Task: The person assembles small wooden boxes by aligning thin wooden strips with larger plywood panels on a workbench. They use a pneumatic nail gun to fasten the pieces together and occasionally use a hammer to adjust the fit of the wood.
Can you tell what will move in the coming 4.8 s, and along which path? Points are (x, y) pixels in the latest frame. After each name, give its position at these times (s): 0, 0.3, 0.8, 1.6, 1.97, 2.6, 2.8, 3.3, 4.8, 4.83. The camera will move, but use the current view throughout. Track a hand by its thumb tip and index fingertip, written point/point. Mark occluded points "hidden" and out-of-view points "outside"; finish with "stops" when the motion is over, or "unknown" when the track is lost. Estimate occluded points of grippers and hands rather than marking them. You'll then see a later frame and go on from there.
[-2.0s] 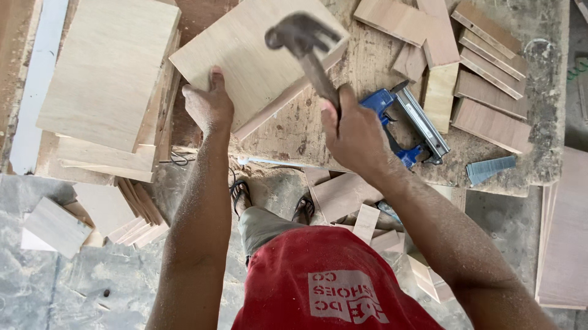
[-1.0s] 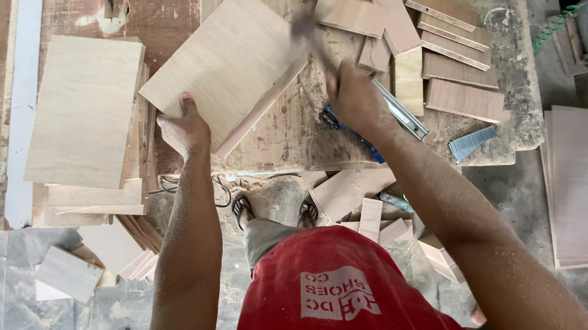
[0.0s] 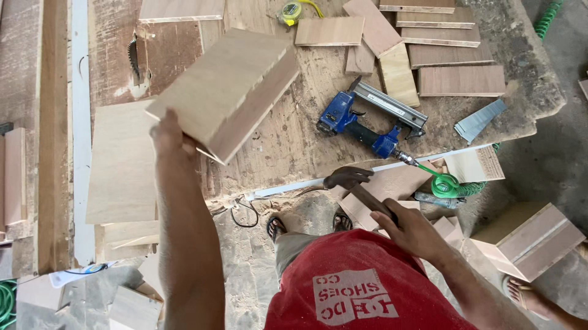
claw hammer: (366, 196) (384, 194) (394, 197) (382, 184) (343, 170) (271, 159) (264, 156) (307, 160) (457, 53) (456, 53)
plywood box: (225, 93) (227, 71) (220, 65) (228, 84) (240, 103) (245, 105) (241, 105) (243, 105) (238, 109) (238, 108)
left hand: (171, 111)/(172, 122) (164, 78)/(166, 73) (158, 84)/(169, 80) (175, 111)/(176, 110) (199, 139)/(198, 143) (206, 138)/(203, 151) (207, 138)/(205, 151) (206, 141)/(204, 153) (207, 173)/(209, 173) (209, 173)/(211, 173)
right hand: (374, 218)/(381, 221) (390, 218)/(391, 224) (400, 220)/(406, 232) (388, 214)/(394, 224) (356, 195)/(367, 199) (285, 175)/(299, 174) (284, 171)/(298, 171) (314, 183)/(330, 178) (455, 80)/(466, 75) (451, 79)/(463, 74)

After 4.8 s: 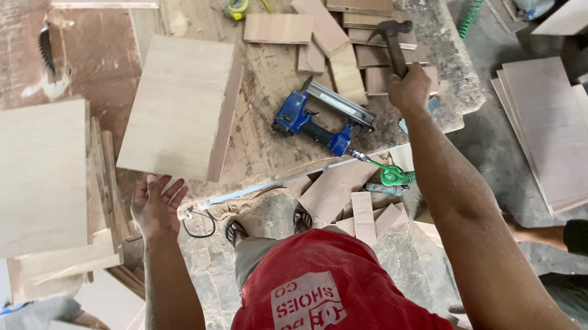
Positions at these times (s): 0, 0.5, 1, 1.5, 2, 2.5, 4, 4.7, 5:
claw hammer: (396, 53) (350, 83) stops
plywood box: (181, 108) (188, 106) (194, 116) (194, 116) (194, 116) (190, 118) (192, 102) (196, 116) (197, 118)
short plywood strip: (386, 81) (386, 81) (416, 48) (209, 203) (210, 175) (215, 169) hidden (226, 166) (226, 167)
left hand: (151, 182)/(154, 182) (201, 176)/(202, 177) (210, 184)/(213, 185) (198, 217)/(183, 205) (189, 197)/(178, 188) (192, 188)/(182, 181) (194, 186)/(186, 190) (190, 188)/(185, 187) (191, 186)/(187, 183)
right hand: (393, 78)/(402, 73) (414, 105)/(411, 62) (424, 85)/(417, 65) (225, 202)/(228, 186) (244, 161)/(230, 135) (241, 158)/(230, 139) (134, 172)/(149, 162) (256, 161)/(252, 140) (260, 161)/(257, 145)

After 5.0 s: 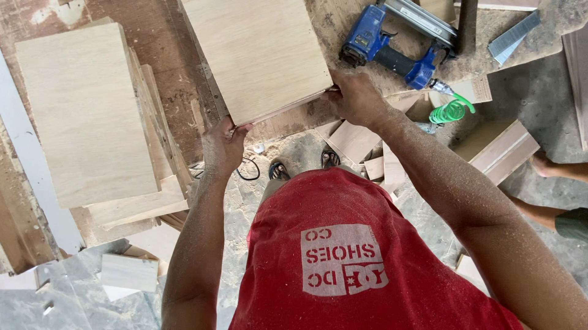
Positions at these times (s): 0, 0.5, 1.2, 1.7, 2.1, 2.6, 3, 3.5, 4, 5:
plywood box: (255, 46) (260, 53) (257, 60) (258, 66) (259, 66) (256, 67) (260, 68) (243, 28) (258, 18) (255, 64)
short plywood strip: (285, 107) (287, 109) (276, 110) (277, 109) (277, 109) (274, 111) (275, 109) (283, 111) (310, 98) (279, 108)
blue pneumatic nail gun: (398, 42) (398, 42) (398, 42) (398, 42) (398, 42) (398, 42) (398, 42) (398, 42) (397, 31) (372, 90)
left hand: (252, 129)/(246, 127) (252, 129)/(244, 127) (234, 125)/(226, 114) (227, 124)/(228, 116) (228, 127)/(228, 115) (229, 130)/(232, 127) (230, 128)/(231, 127) (248, 124)/(233, 115) (312, 101)/(296, 91) (240, 116)/(238, 114)
right hand: (328, 99)/(324, 80) (326, 98)/(328, 84) (320, 98)/(307, 76) (324, 99)/(308, 75) (322, 98)/(308, 76) (321, 99)/(307, 75) (321, 99)/(308, 75) (324, 104)/(309, 81) (381, 83)/(392, 53) (361, 113)/(381, 132)

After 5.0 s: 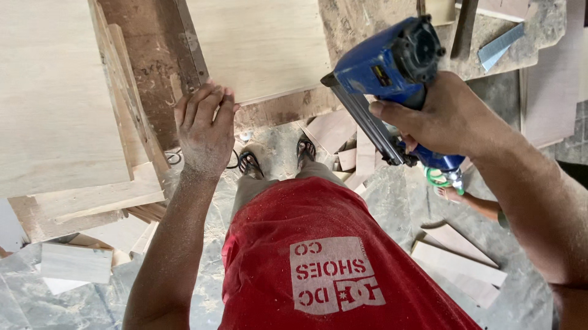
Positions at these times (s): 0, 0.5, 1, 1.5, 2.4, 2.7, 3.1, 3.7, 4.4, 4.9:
plywood box: (257, 41) (252, 48) (249, 47) (246, 45) (249, 51) (244, 40) (246, 35) (245, 31) (243, 1) (215, 3)
short plywood strip: (280, 95) (268, 97) (268, 98) (256, 100) (252, 100) (248, 102) (223, 108) (248, 102) (275, 95) (223, 116)
blue pneumatic nail gun: (390, 87) (372, 87) (365, 90) (330, 97) (322, 97) (304, 95) (269, 100) (270, 98) (382, 124) (454, 137)
left hand: (234, 100)/(233, 97) (225, 102)/(229, 100) (226, 102)/(228, 101) (227, 105)/(229, 99) (226, 108)/(228, 100) (226, 111)/(225, 100) (201, 112)/(216, 94) (199, 114)/(217, 96) (225, 120)/(213, 106) (202, 117)/(203, 97)
right hand: (376, 111)/(394, 133) (361, 107)/(383, 134) (353, 111)/(372, 134) (320, 123)/(334, 139) (315, 121)/(326, 132) (295, 123)/(308, 136) (267, 130)/(280, 136) (269, 127)/(277, 123) (362, 136)/(368, 160) (435, 141)/(435, 152)

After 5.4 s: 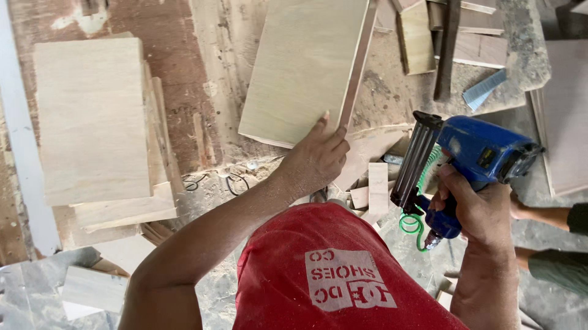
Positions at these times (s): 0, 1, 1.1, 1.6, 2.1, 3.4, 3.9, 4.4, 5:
plywood box: (308, 69) (319, 97) (319, 100) (317, 98) (318, 96) (318, 89) (317, 94) (315, 94) (317, 82)
short plywood strip: (267, 141) (321, 138) (324, 139) (279, 134) (280, 133) (333, 138) (306, 136) (304, 137) (285, 133)
blue pneumatic nail gun: (461, 170) (447, 164) (436, 160) (429, 167) (417, 156) (394, 147) (362, 142) (357, 143) (318, 133)
left hand: (346, 159)/(344, 149) (302, 140)/(301, 114) (317, 146)/(319, 116) (351, 144)/(353, 119) (350, 145)/(353, 120) (328, 143)/(330, 118) (281, 131)/(282, 119) (283, 133)/(280, 121) (262, 137)/(278, 121)
right hand: (445, 171)/(446, 171) (428, 171)/(432, 175) (419, 169)/(423, 180) (412, 175)/(419, 189) (402, 167)/(414, 186) (382, 166)/(393, 178) (354, 160)/(360, 168) (348, 161)/(357, 168) (313, 153)/(325, 161)

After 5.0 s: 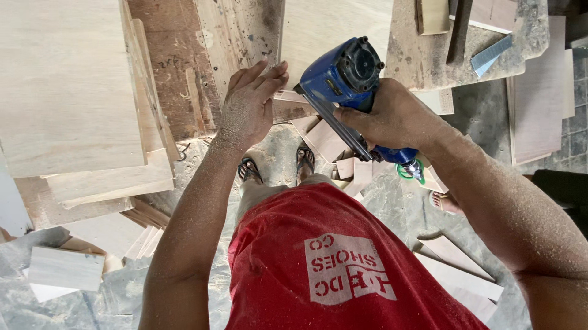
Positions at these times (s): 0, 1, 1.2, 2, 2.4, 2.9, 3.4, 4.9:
plywood box: (335, 37) (340, 15) (340, 11) (367, 32) (360, 62) (324, 62) outside (282, 18)
short plywood strip: (294, 96) (302, 98) (324, 101) (368, 110) (359, 107) (343, 102) (320, 95) (292, 99)
blue pneumatic nail gun: (345, 93) (360, 99) (426, 120) (500, 147) (516, 139) (503, 137) (478, 128) (371, 66)
left hand: (270, 100)/(289, 82) (266, 89)/(285, 68) (273, 76)/(274, 54) (339, 57)/(295, 36) (342, 113)/(306, 113) (280, 115)/(260, 119) (327, 37)/outside (264, 103)/(263, 53)
right hand: (340, 117)/(349, 126) (349, 117)/(363, 131) (402, 124)/(415, 157) (486, 146)/(480, 188) (502, 137)/(495, 179) (488, 135)/(486, 170) (460, 131)/(461, 158) (353, 102)/(390, 128)

